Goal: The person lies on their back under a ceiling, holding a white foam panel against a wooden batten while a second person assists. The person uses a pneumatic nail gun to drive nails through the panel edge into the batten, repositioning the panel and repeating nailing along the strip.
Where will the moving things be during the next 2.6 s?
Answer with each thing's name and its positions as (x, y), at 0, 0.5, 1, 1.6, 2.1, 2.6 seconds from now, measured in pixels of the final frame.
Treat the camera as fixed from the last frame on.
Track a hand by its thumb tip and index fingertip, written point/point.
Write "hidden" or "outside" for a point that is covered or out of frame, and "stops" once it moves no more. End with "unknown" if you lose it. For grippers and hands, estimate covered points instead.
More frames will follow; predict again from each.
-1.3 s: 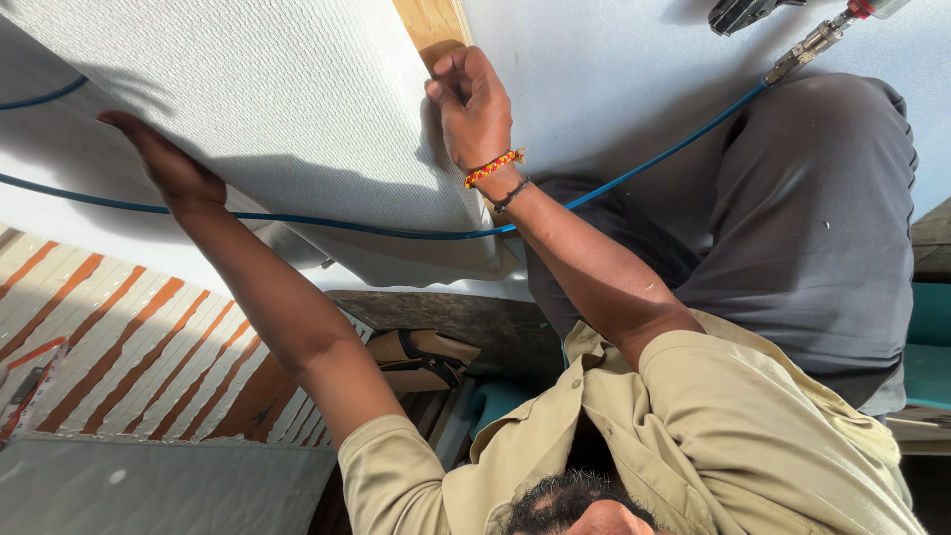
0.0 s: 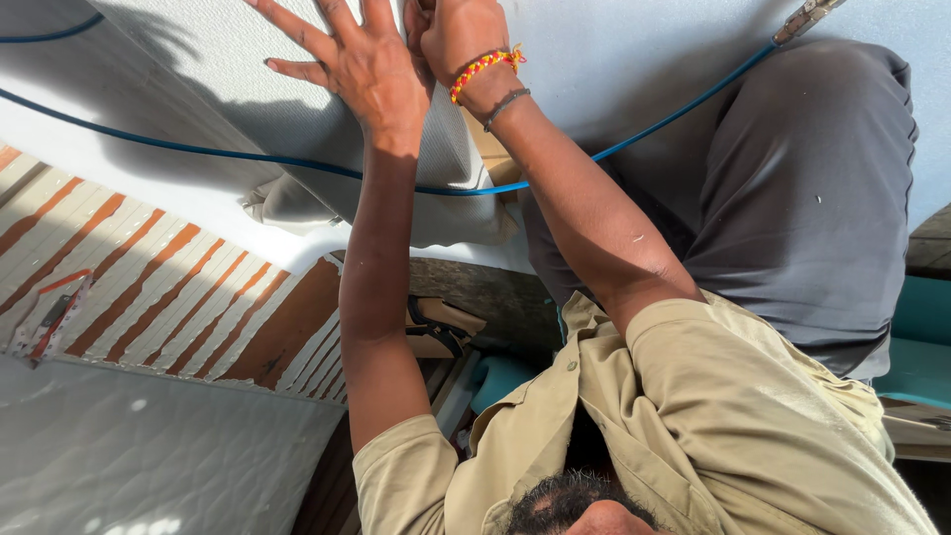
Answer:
gray and red pneumatic nail gun: hidden hidden hidden (547, 88) (517, 56) (533, 72)
white textured foam sheet: (282, 82) (285, 101) (235, 43) outside outside outside
blue air hose: (468, 192) (468, 192) (427, 174) (318, 127) (332, 105) (342, 126)
left hand: (382, 8)/outside (396, 6)/outside (403, 25)/outside (430, 19)/outside (454, 14)/outside (416, 5)/outside

